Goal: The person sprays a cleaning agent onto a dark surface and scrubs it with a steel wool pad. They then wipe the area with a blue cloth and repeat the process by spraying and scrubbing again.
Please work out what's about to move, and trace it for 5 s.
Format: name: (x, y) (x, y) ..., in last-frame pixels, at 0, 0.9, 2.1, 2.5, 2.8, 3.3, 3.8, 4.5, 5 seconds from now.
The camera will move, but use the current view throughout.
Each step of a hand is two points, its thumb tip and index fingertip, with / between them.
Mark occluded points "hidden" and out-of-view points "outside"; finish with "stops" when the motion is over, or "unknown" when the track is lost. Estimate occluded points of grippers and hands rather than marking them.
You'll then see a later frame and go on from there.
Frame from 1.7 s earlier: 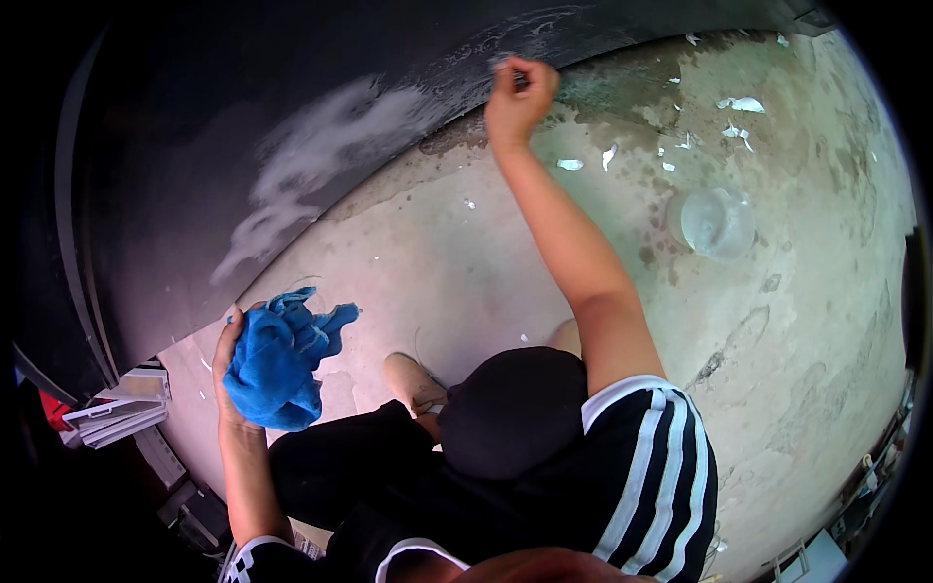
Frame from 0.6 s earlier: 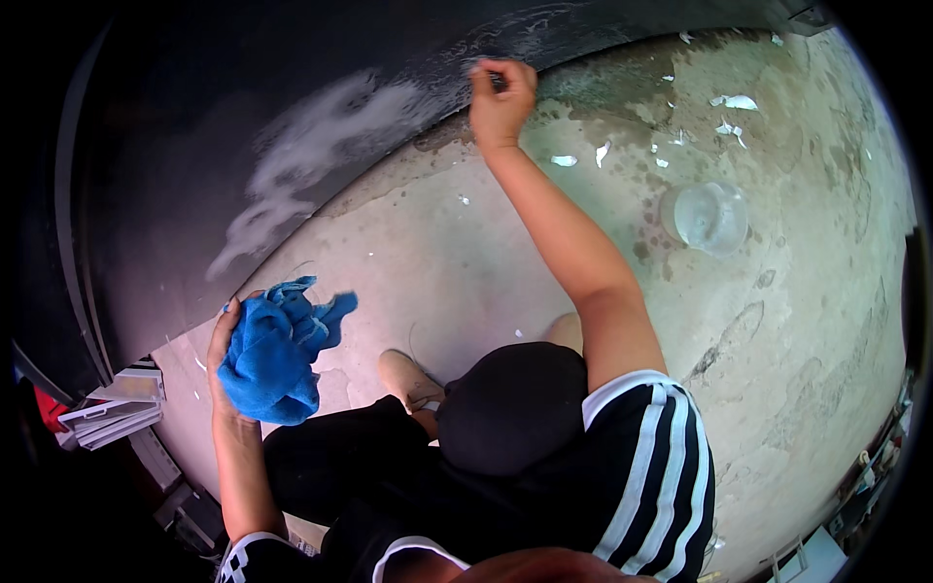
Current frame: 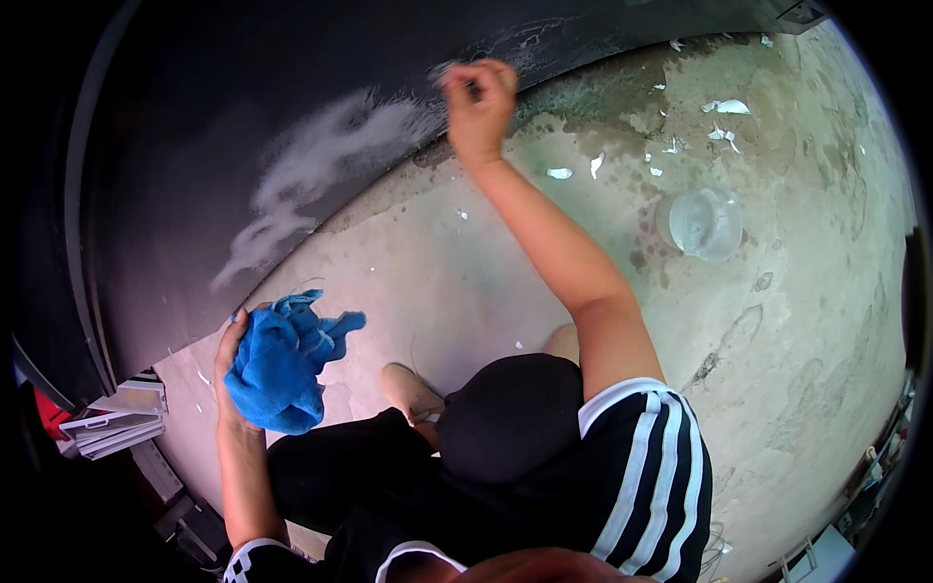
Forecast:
blue cloth: (283, 364) (281, 357) (284, 357) (284, 356) (285, 355) (289, 352) (288, 348) (290, 348) (294, 343)
steel wool pad: (452, 77) (576, 50) (573, 62) (572, 56) (525, 63) (592, 47) (541, 67) (575, 67) (636, 45)
left hand: (239, 309)/(275, 306) (235, 303)/(279, 309) (249, 301)/(283, 304) (246, 299)/(283, 307) (249, 299)/(283, 303) (252, 293)/(288, 303) (255, 289)/(291, 299) (251, 288)/(292, 303) (263, 285)/(297, 293)
right hand: (459, 73)/(466, 73) (555, 48)/(563, 50) (554, 58)/(561, 59) (550, 58)/(560, 58) (525, 61)/(532, 62) (589, 45)/(596, 48) (537, 66)/(544, 66) (566, 70)/(574, 68) (630, 45)/(634, 45)

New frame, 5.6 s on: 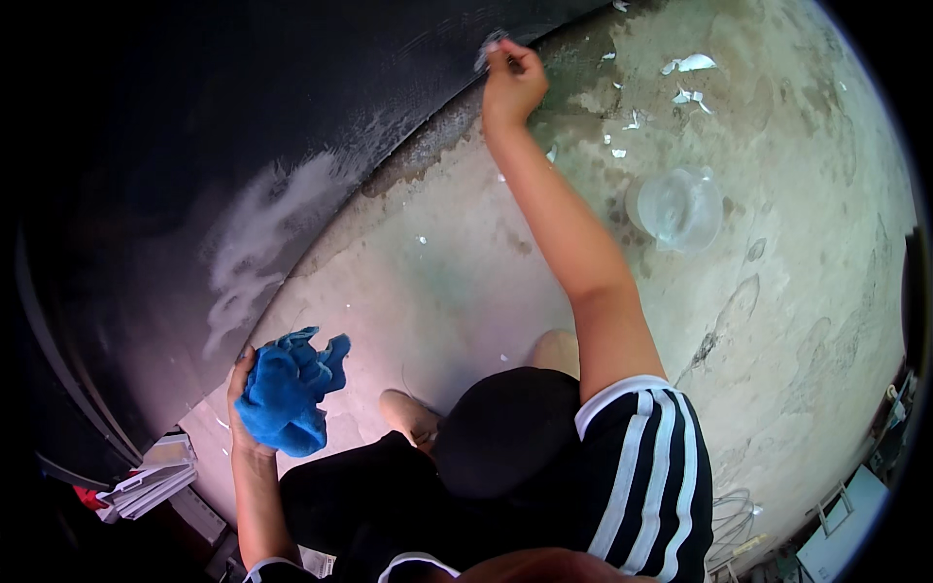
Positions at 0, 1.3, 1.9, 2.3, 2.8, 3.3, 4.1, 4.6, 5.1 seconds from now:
steel wool pad: (493, 50) (507, 54) (481, 60) (505, 64) (504, 67) (500, 73) (490, 80) (480, 84) (467, 84)
left hand: (249, 344)/(289, 351) (242, 350)/(282, 355) (241, 356)/(279, 361) (240, 359)/(277, 366) (241, 361)/(273, 361) (237, 359)/(274, 363) (241, 360)/(272, 359) stops
right hand: (491, 50)/(501, 45) (508, 49)/(516, 44) (488, 58)/(495, 53) (505, 56)/(511, 53) (505, 57)/(511, 55) (499, 63)/(506, 60) (487, 70)/(494, 68) (479, 75)/(485, 72) (467, 77)/(472, 76)

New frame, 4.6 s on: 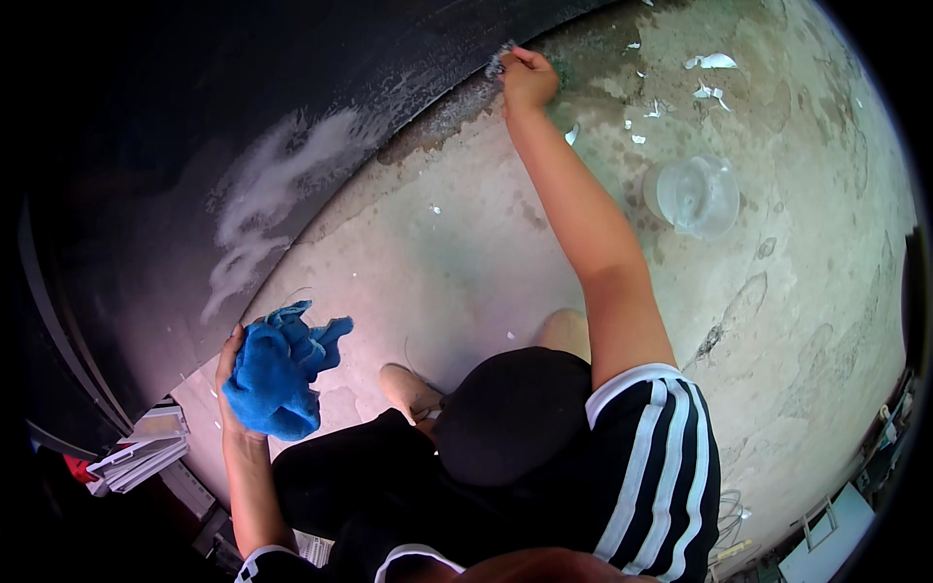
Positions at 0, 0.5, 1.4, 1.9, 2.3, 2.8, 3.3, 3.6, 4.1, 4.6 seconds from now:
blue cloth: (277, 375) (279, 376) (282, 375) (283, 370) (282, 368) (281, 368) (285, 370) (282, 380) (303, 398) (329, 433)
steel wool pad: (500, 61) (487, 61) (541, 32) (583, 17) (550, 11) (466, 52) (436, 65) outside (371, 88) (455, 42)
left hand: (239, 326)/(271, 326) (239, 331)/(269, 331) (236, 321)/(274, 324) (238, 321)/(284, 323) (237, 318)/(280, 324) (241, 322)/(282, 328) (241, 318)/(277, 319) (241, 332)/(275, 324) (257, 329)/(288, 321) (357, 438)/(346, 407)
right hand: (500, 52)/(505, 50) (487, 53)/(492, 52) (542, 27)/(546, 25) (583, 13)/(585, 12) (541, 11)/(551, 10) (459, 53)/(462, 53) (426, 64)/(430, 68) outside/(455, 2) (360, 96)/(355, 94) (453, 50)/(462, 37)

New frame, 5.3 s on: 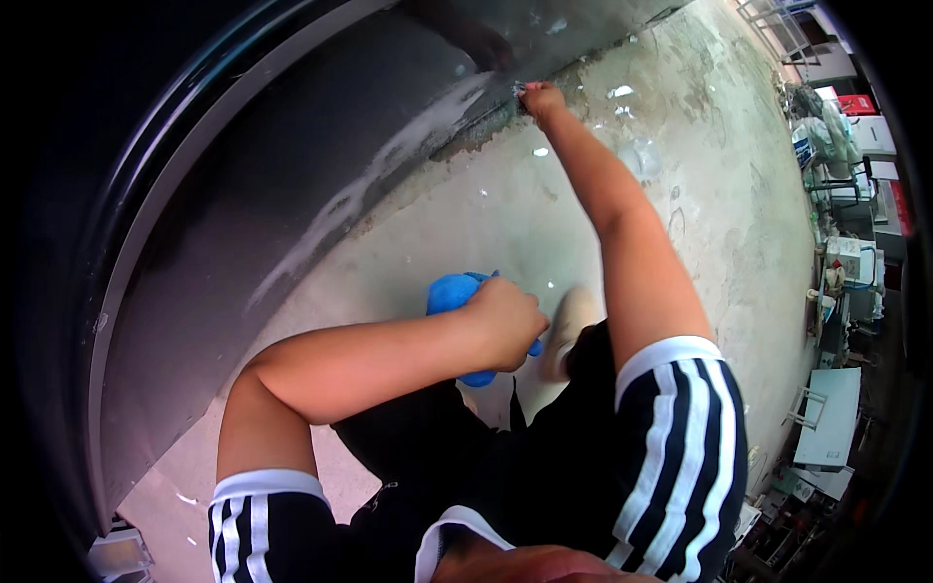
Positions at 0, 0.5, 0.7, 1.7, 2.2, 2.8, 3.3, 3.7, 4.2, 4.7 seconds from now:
blue cloth: (469, 321) (419, 305) (409, 295) (442, 301) (454, 277) (453, 285) (446, 303) (452, 303) (455, 309) (456, 298)
steel wool pad: (520, 93) (442, 135) (503, 95) (484, 102) (439, 111) (450, 103) (454, 100) (457, 99) (457, 103) (466, 97)
left hand: (510, 356)/(520, 331) (473, 315)/(475, 289) (456, 298)/(452, 270) (474, 283)/(461, 262) (474, 255)/(460, 231) (475, 269)/(467, 237) (471, 284)/(463, 251) (477, 283)/(466, 250) (483, 289)/(473, 256) (491, 282)/(482, 249)
right hand: (515, 92)/(522, 89) (447, 131)/(453, 125) (497, 99)/(501, 94) (482, 101)/(485, 97) (442, 114)/(448, 112) (451, 106)/(455, 103) (456, 103)/(462, 99) (456, 100)/(459, 98) (452, 104)/(457, 103) (461, 97)/(466, 96)

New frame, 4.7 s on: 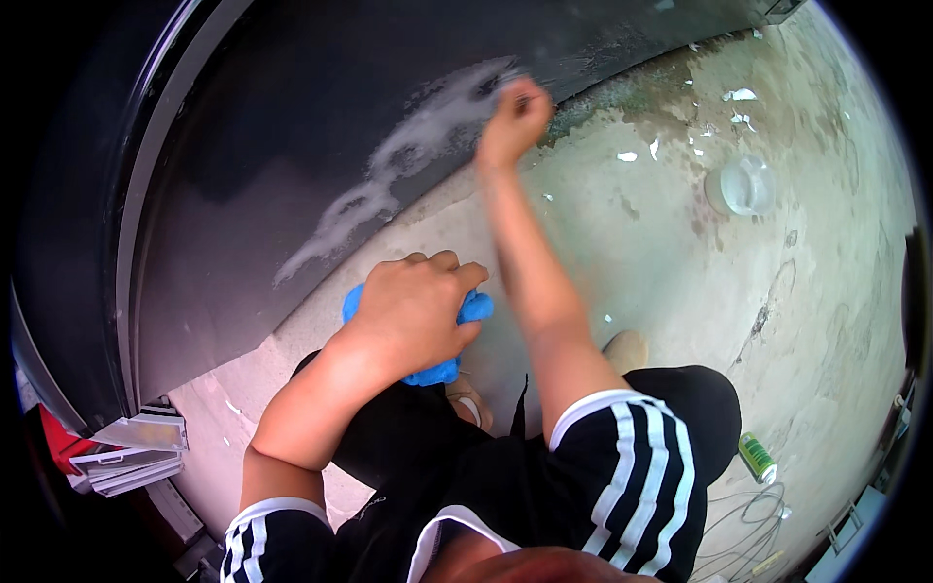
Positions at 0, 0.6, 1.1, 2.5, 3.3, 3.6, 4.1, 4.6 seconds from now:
blue cloth: (420, 329) (395, 344) (384, 360) (393, 369) (396, 375) (400, 378) (406, 378) (400, 383)
steel wool pad: (515, 87) (382, 151) (394, 100) (378, 132) (347, 103) (337, 106) (368, 140) (353, 150)
left hand: (464, 322)/(472, 279) (437, 329)/(442, 287) (423, 348)/(431, 305) (443, 362)/(450, 327) (448, 377)/(451, 346) (451, 382)/(455, 349) (456, 387)/(457, 353) (453, 390)/(454, 360)
right hand: (508, 87)/(515, 85) (391, 144)/(392, 146) (391, 106)/(391, 103) (371, 138)/(381, 129) (343, 112)/(349, 106) (343, 122)/(351, 112) (358, 142)/(365, 134) (359, 146)/(363, 148)

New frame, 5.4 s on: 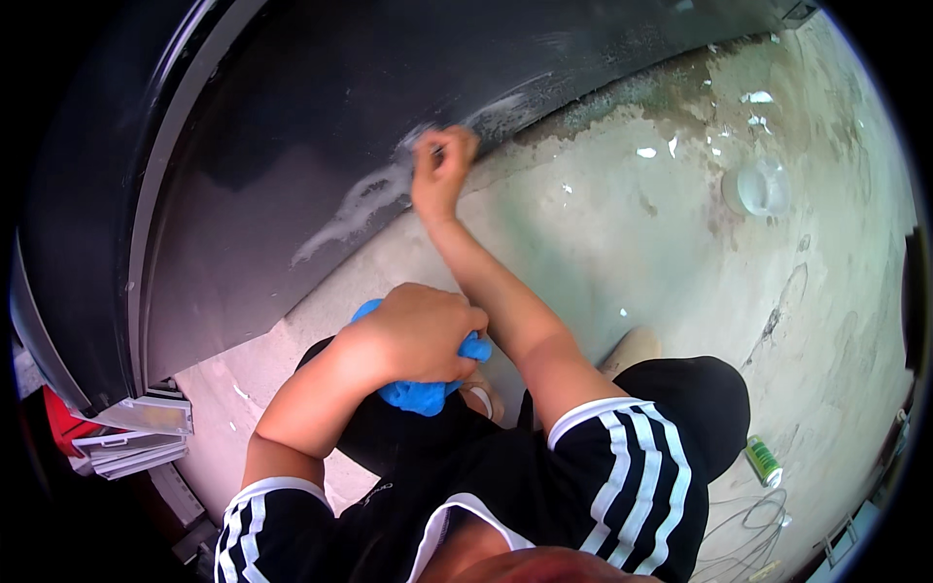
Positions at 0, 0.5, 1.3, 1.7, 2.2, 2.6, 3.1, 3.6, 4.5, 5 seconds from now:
blue cloth: (415, 361) (420, 350) (417, 353) (419, 345) (417, 340) (426, 334) (426, 342) stops
steel wool pad: (423, 143) (440, 134) (466, 130) (459, 113) (530, 92) (545, 94) (506, 92) (529, 105) (520, 117) (449, 136)
left hand: (463, 365)/(465, 339) (462, 353)/(468, 323) (454, 351)/(459, 320) (455, 343)/(460, 313) (456, 338)/(460, 307) (466, 332)/(467, 309) (466, 337)/(468, 311) stops
right hand: (435, 129)/(440, 130) (449, 131)/(456, 129) (472, 124)/(482, 122) (469, 111)/(477, 108) (526, 87)/(534, 87) (533, 86)/(540, 86) (509, 87)/(518, 87) (517, 100)/(527, 99) (519, 110)/(527, 110) (457, 129)/(466, 128)

